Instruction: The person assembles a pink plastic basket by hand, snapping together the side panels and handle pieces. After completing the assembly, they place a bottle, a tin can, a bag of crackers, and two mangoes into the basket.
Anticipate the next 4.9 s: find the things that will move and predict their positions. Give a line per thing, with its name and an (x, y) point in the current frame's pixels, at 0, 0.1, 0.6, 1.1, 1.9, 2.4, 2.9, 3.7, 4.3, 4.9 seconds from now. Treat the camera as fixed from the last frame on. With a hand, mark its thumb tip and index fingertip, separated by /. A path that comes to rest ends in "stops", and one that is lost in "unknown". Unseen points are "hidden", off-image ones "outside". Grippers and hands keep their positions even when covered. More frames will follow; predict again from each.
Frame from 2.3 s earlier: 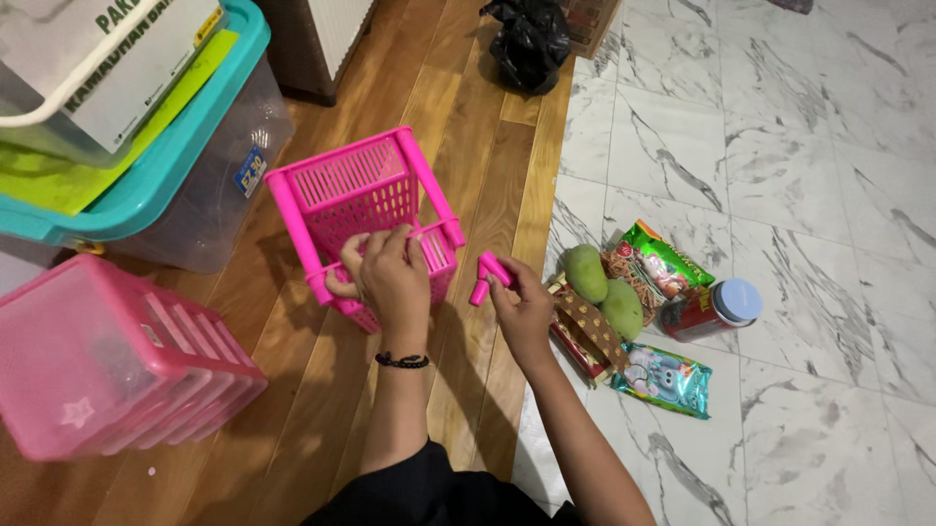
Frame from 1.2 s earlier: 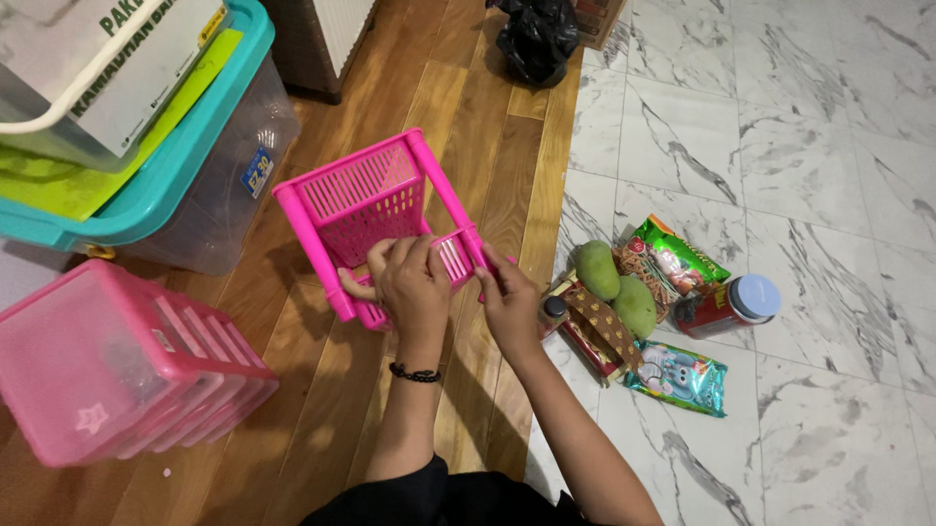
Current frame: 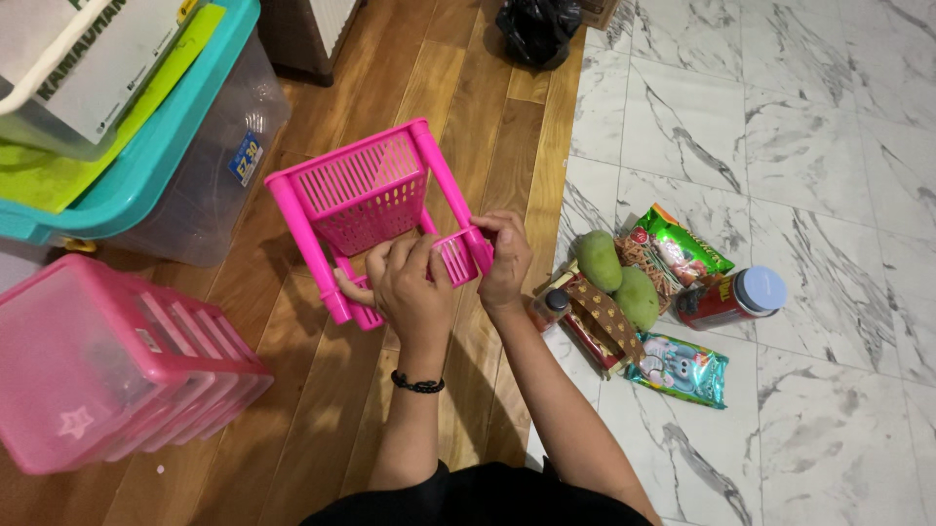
pink plastic two-tier basket: (374, 216) (373, 217) (371, 219) (370, 221) (359, 214) (360, 214) (367, 205) (384, 194) (406, 199) (388, 192)
short pink plastic leg piece: (480, 245) (478, 246) (477, 243) (480, 250) (471, 235) (470, 232) (475, 209) (493, 167) (519, 198) (504, 176)
short pink plastic leg piece: hidden hidden hidden (485, 284) (495, 259) (496, 259) (475, 262) stops
short pink plastic leg piece: hidden hidden hidden hidden (497, 259) (493, 260) (423, 292) stops
left hand: (438, 251)/(435, 239) (438, 250)/(436, 240) (329, 266)/(286, 248) (312, 264)/(321, 255) (312, 258)/(319, 249) (307, 254)/(318, 244) (337, 254)/(349, 242) (386, 242)/(401, 244) (381, 247)/(399, 248) (436, 311)/(375, 249)
right hand: (507, 231)/(477, 223) (505, 231)/(475, 223) (477, 228)/(471, 218) (504, 232)/(495, 222) (475, 289)/(484, 278) (486, 259)/(499, 251) (478, 234)/(485, 206) (425, 291)/(433, 268) (427, 278)/(430, 245) (439, 296)/(413, 230)

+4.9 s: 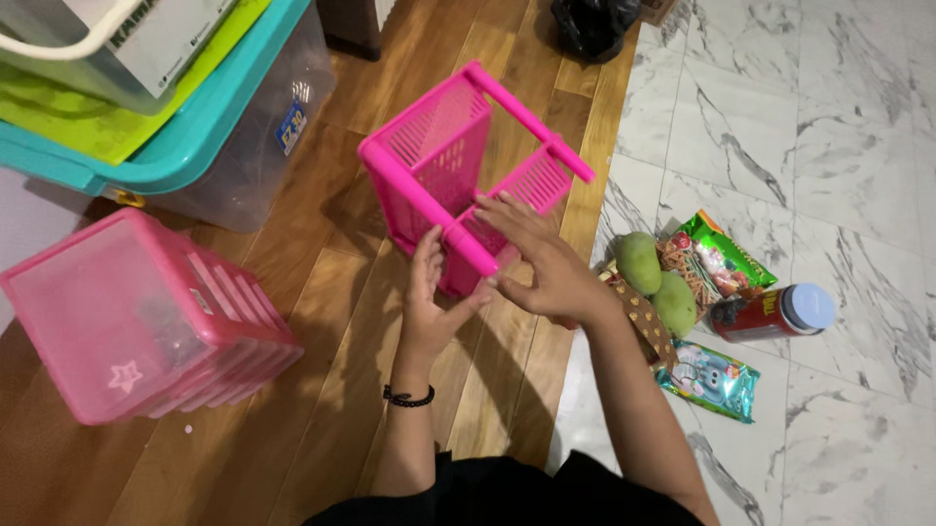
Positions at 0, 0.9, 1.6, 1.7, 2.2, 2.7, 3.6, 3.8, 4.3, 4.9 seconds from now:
pink plastic two-tier basket: (461, 172) (459, 183) (460, 179) (460, 181) (435, 196) (406, 234) (414, 222) (420, 222) stops
short pink plastic leg piece: (579, 168) (575, 169) (574, 162) (575, 164) (556, 176) hidden hidden hidden hidden hidden
short pink plastic leg piece: (533, 252) (533, 252) (533, 252) (533, 252) (533, 252) (533, 252) (533, 252) (533, 252) (534, 254) (535, 282)
left hand: (490, 296)/(437, 229) (498, 285)/(449, 231) (407, 231)/(415, 221) (416, 225)/(426, 219) (478, 232)/(461, 195) (431, 260)/(402, 227) (375, 275)/(332, 252) (378, 272)/(335, 249) (367, 270)/(342, 247) (392, 279)/(363, 249)
right hand: (500, 281)/(484, 212) (507, 283)/(470, 215) (459, 258)/(485, 239) (461, 260)/(484, 239) (499, 253)/(515, 226) (518, 221)/(529, 216) (527, 217)/(540, 202) (539, 252)/(550, 240) (516, 278)/(518, 259) (510, 277)/(523, 263)

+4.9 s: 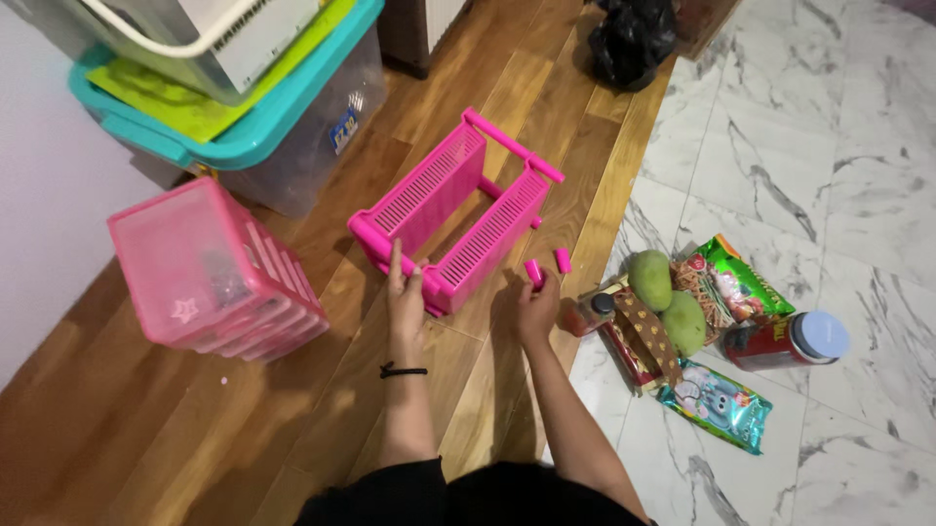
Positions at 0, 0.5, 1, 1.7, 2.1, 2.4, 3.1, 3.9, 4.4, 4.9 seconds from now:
pink plastic two-tier basket: (450, 216) (456, 216) (466, 211) (469, 208) (466, 205) (465, 205) (463, 210) (440, 213) (438, 195) (429, 199)
short pink plastic leg piece: (534, 273) (517, 269) (509, 287) (502, 281) (493, 282) (487, 285) (495, 272) (517, 211) (531, 182) (518, 176)
left hand: (419, 269)/(397, 240) (456, 270)/(431, 235) (473, 267)/(445, 230) (477, 266)/(474, 242) (474, 270)/(436, 235) (468, 264)/(445, 253) (472, 254)/(455, 234) (458, 271)/(459, 255) (462, 245)/(460, 222) (448, 244)/(463, 212)
right hand: (530, 281)/(544, 269) (532, 273)/(528, 267) (514, 287)/(516, 278) (499, 288)/(505, 275) (493, 288)/(494, 275) (485, 291)/(487, 283) (495, 276)/(497, 270) (536, 210)/(525, 216) (561, 259)/(570, 252) (555, 275)/(565, 265)

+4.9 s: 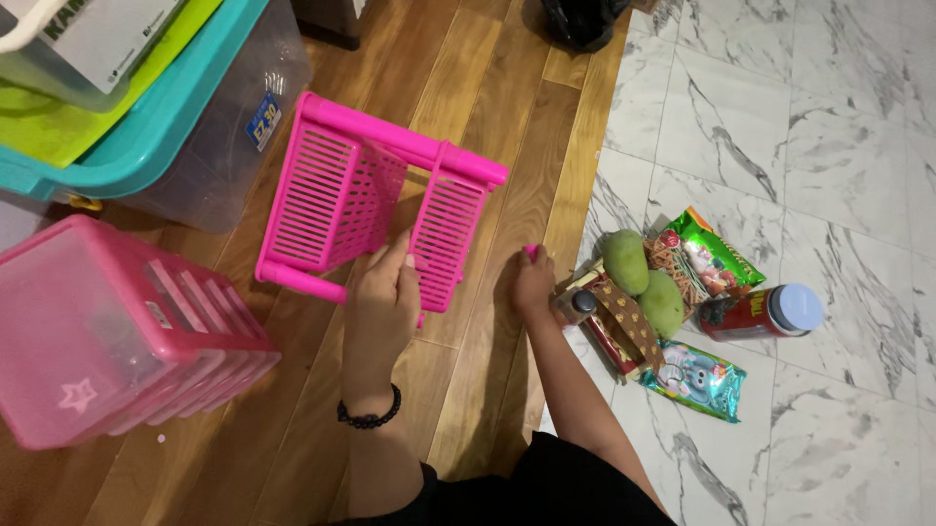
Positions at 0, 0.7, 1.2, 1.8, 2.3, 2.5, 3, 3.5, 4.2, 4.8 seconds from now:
pink plastic two-tier basket: (377, 207) (387, 210) (404, 215) (412, 205) (412, 203) (415, 206) (413, 204) (415, 207) (348, 182) (410, 218)
short pink plastic leg piece: (487, 171) (509, 171) (525, 171) (527, 156) (529, 156) (531, 159) (531, 162) (532, 164) hidden hidden
short pink plastic leg piece: (531, 251) (543, 219) (511, 262) (486, 282) (476, 283) (472, 286) (461, 285) (465, 282) (478, 282) hidden
left hand: (408, 262)/(422, 219) (416, 248)/(419, 218) (433, 242)/(436, 218) (364, 247)/(341, 245) (401, 243)/(403, 234) (404, 241)/(408, 234) (406, 245)/(411, 233) (411, 244)/(416, 234) (472, 255)/(464, 248) (508, 300)/(505, 285)
right hand: (521, 259)/(530, 247) (535, 227)/(536, 217) (505, 278)/(523, 260) (472, 294)/(478, 261) (462, 293)/(469, 264) (455, 292)/(464, 264) (442, 288)/(454, 265) (450, 294)/(472, 271) (539, 276)/(554, 248) (548, 244)/(540, 240)

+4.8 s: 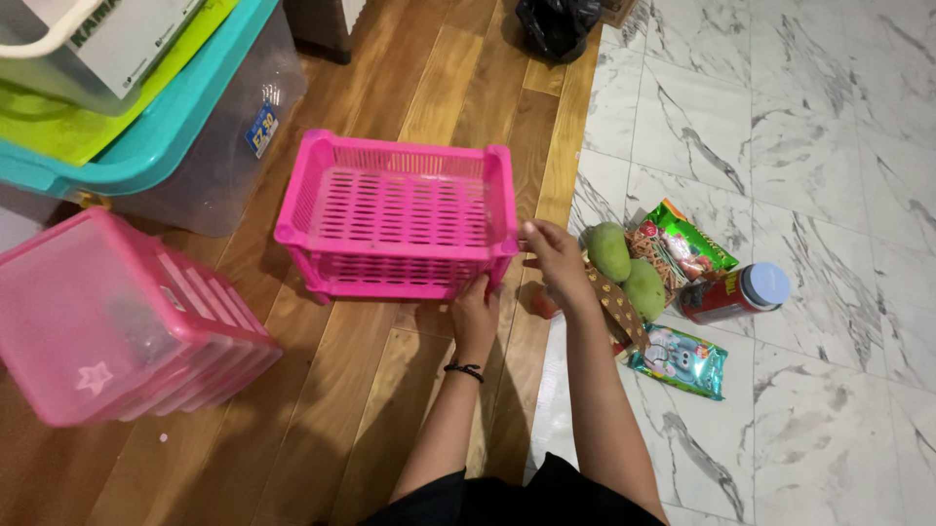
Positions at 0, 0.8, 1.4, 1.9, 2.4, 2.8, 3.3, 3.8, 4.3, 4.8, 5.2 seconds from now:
pink plastic two-tier basket: (399, 212) (415, 223) (437, 217) (444, 214) stops
small clear bottle with black cap: (544, 302) (544, 302) (544, 302) (562, 315) (570, 302) (529, 261) (433, 222) (377, 193) (362, 185) (364, 197) (364, 197)
left hand: (495, 285)/(491, 271) (373, 272)/(367, 252) (380, 276)/(355, 248) (400, 280)/(378, 261) (384, 275)/(346, 250) (405, 253)/(375, 216) (427, 243)/(419, 182) (396, 222)/(377, 172) (373, 205)/(345, 159) (425, 229)/(383, 173) (508, 283)/(507, 226)
right hand: (528, 228)/(521, 226) (517, 223)/(519, 224) (573, 258)/(580, 247) (555, 299)/(570, 279) (572, 279)/(588, 253) (533, 230)/(552, 188) (438, 219)/(443, 163) (463, 229)/(466, 206) (469, 246)/(472, 225) (532, 275)/(533, 254) (704, 304)/(713, 294)

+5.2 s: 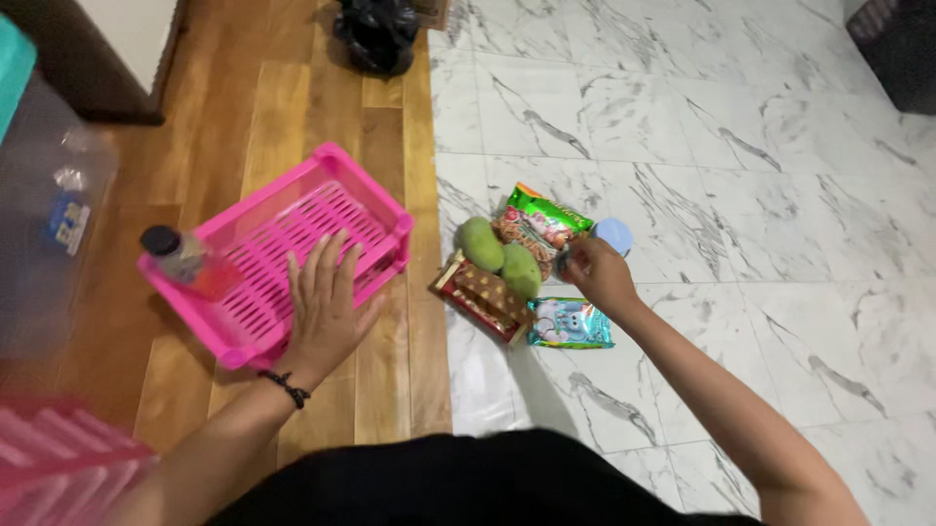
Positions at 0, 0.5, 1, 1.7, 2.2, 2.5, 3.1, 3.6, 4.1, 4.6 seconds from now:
small clear bottle with black cap: (190, 263) (190, 263) (190, 263) (190, 263) (190, 263) (190, 263) (190, 263) (190, 263) (223, 268) (203, 305)
small jar with light blue lid: (611, 237) (625, 230) (589, 242) (563, 292) (575, 305) stops
red tin can with coin slot: (573, 264) (573, 264) (573, 264) (573, 264) (602, 249) (603, 253) (584, 202) (402, 185) (319, 207) (293, 234)
left hand: (380, 303)/(355, 250) (395, 301)/(370, 257) (394, 296)/(372, 252) (390, 295)/(375, 250) (389, 297)/(375, 250) (381, 304)/(361, 253) (326, 310)/(327, 303) (343, 333)/(332, 303) (230, 296)/(146, 237) (221, 322)/(174, 284)
right hand: (572, 260)/(577, 249) (603, 242)/(644, 214) (578, 257)/(602, 221) (562, 296)/(566, 267) (592, 256)/(642, 230) (591, 255)/(642, 236) (568, 221)/(629, 168) (386, 211)/(431, 129) (292, 219)/(332, 149) (270, 255)/(301, 178)

